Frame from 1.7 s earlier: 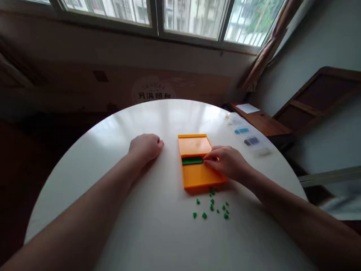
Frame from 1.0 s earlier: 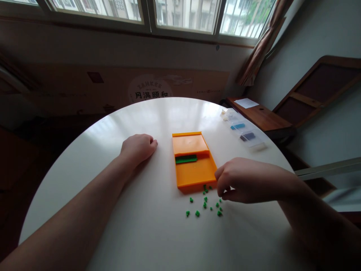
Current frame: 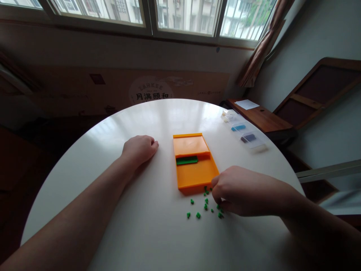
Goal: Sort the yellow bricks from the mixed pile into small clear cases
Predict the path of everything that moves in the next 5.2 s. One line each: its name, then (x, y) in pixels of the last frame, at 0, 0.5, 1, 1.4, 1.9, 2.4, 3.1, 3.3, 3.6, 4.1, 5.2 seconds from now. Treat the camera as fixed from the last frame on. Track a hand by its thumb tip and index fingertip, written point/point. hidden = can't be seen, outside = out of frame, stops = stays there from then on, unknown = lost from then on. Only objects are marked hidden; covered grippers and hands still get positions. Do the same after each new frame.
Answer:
small green brick: (216, 185) (211, 171) (204, 169) (203, 169) (199, 165) (199, 163) stops
right hand: (226, 202)/(229, 210) (216, 171)/(213, 176) (208, 169)/(203, 170) (207, 170)/(204, 173) (203, 165)/(201, 167) (202, 164)/(201, 165) stops

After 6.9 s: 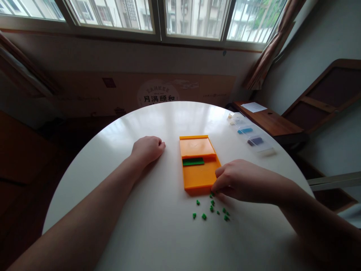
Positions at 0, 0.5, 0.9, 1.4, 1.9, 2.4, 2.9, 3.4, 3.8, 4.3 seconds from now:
small green brick: (212, 191) (201, 199) (201, 200) (205, 204) (204, 211) (204, 211) (204, 206) stops
small green brick: (204, 217) (204, 217) (204, 217) (204, 217) (204, 217) (204, 217) (204, 217) (204, 217) (203, 215) (209, 160)
right hand: (222, 190)/(220, 199) (209, 198)/(212, 205) (209, 199)/(213, 205) (211, 202)/(214, 208) unknown

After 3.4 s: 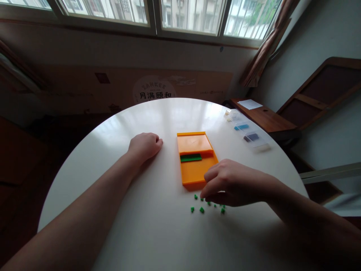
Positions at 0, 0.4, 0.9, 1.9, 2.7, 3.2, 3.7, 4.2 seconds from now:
small green brick: (202, 210) (200, 209) (206, 156) (202, 156) stops
right hand: (211, 200)/(207, 202) (206, 208)/(215, 212) (210, 156)/(206, 159) (210, 157)/(203, 157) stops

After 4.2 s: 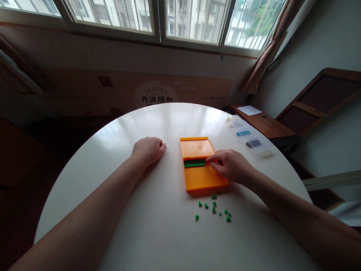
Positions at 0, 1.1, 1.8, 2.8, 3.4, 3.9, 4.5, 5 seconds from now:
small green brick: (206, 205) (206, 205) (206, 205) (206, 205) (206, 205) (206, 205) (206, 205) (212, 165)
right hand: (211, 163)/(206, 164) (214, 162)/(208, 163) (213, 162)/(207, 163) (219, 189)/(220, 196) (213, 205)/(219, 212) (211, 201)/(218, 205) (214, 205)/(214, 211) (215, 164)/(211, 167)

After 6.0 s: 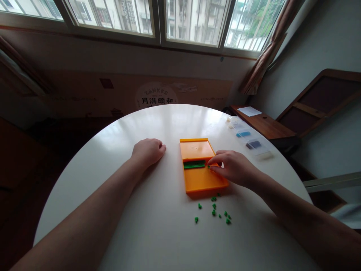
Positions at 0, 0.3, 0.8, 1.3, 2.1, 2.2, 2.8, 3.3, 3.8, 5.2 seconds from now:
small green brick: (214, 206) (214, 206) (214, 206) (214, 206) (214, 206) (214, 206) (214, 206) (214, 206) (214, 206) (208, 165)
right hand: (213, 168)/(209, 168) (211, 167)/(209, 169) (212, 166)/(208, 168) (215, 165)/(209, 166) (213, 165)/(206, 166) (213, 165)/(206, 166) (213, 165)/(206, 166) (214, 164)/(207, 165) (222, 186)/(219, 193) (212, 167)/(209, 169)

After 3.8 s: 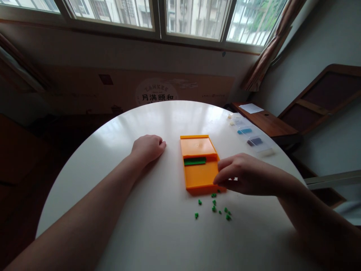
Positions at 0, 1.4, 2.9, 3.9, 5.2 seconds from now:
small green brick: (214, 202) (209, 162) (207, 161) (207, 161) (205, 164)
right hand: (223, 183)/(219, 190) (212, 164)/(209, 166) (209, 161)/(209, 164) (209, 161)/(209, 163) (208, 167)/(204, 169)

